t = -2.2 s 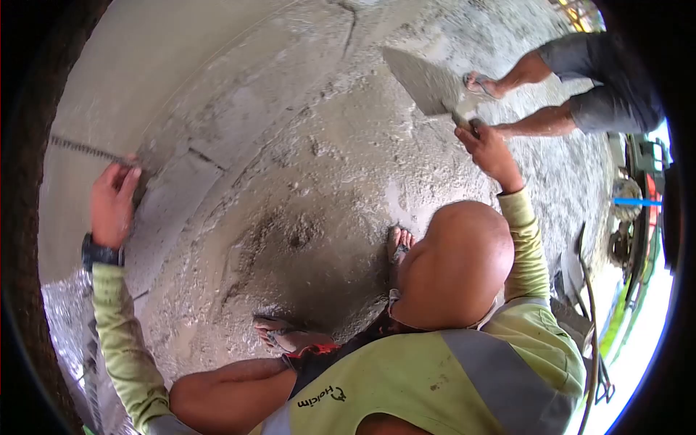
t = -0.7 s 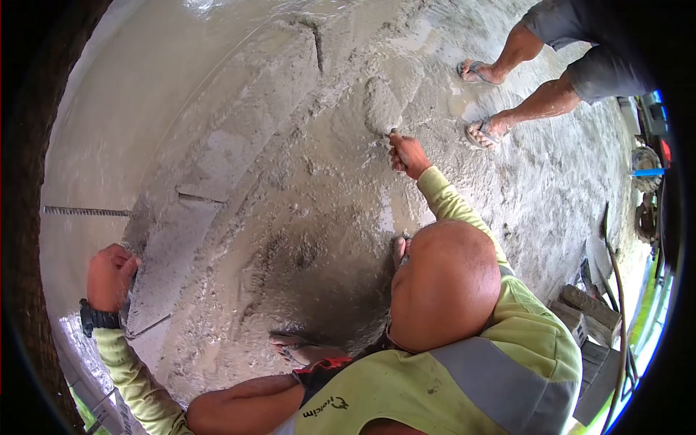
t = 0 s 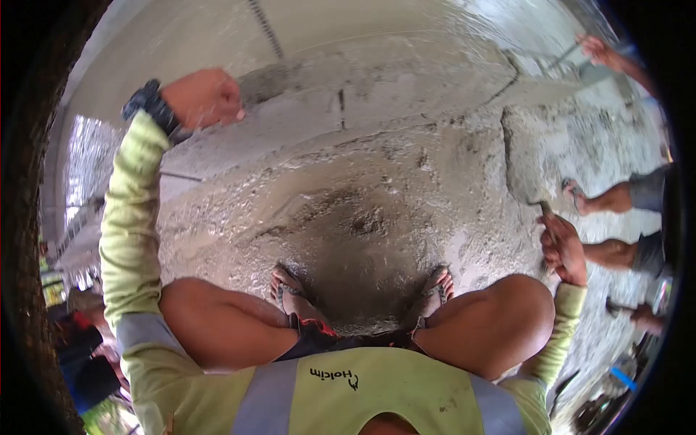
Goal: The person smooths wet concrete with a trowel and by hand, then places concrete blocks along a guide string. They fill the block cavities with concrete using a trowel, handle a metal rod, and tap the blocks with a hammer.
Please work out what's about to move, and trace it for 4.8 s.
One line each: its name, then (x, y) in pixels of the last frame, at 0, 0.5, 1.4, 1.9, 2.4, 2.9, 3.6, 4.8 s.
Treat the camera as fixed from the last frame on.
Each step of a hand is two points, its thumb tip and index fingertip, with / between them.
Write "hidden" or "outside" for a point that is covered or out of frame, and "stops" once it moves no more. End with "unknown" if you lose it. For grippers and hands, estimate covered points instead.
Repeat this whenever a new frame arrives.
pointed metal trowel: (530, 174) (423, 56) (336, 68) (364, 407) hidden hidden hidden hidden
left hand: (241, 113)/(230, 116) (219, 71)/(226, 62) (186, 274)/(191, 253) (180, 405)/(185, 395) outside (137, 434)/(142, 425) (90, 391)/(99, 386) (108, 382)/(116, 373)
right hand: (551, 212)/(542, 222) (512, 86)/(504, 103) (346, 164)/(379, 144) outside unknown

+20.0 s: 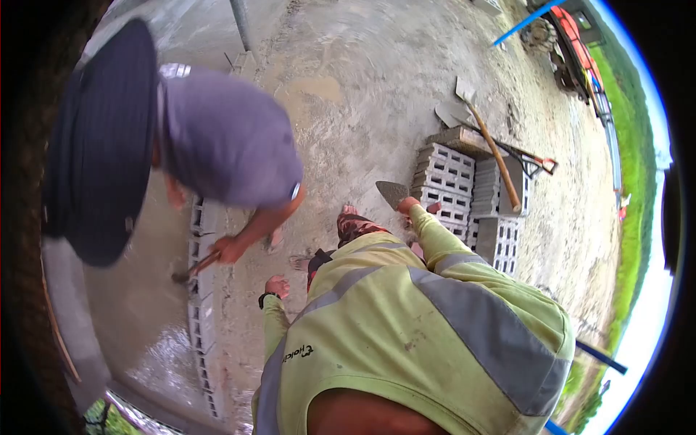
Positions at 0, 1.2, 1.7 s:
pointed metal trowel: (394, 195) (341, 125) (302, 92)
left hand: (280, 277)/(284, 276) (338, 280)/(342, 279) (262, 175)/(258, 174)
right hand: (398, 209)/(399, 213) (349, 136)/(361, 137) (309, 103)/(318, 101)

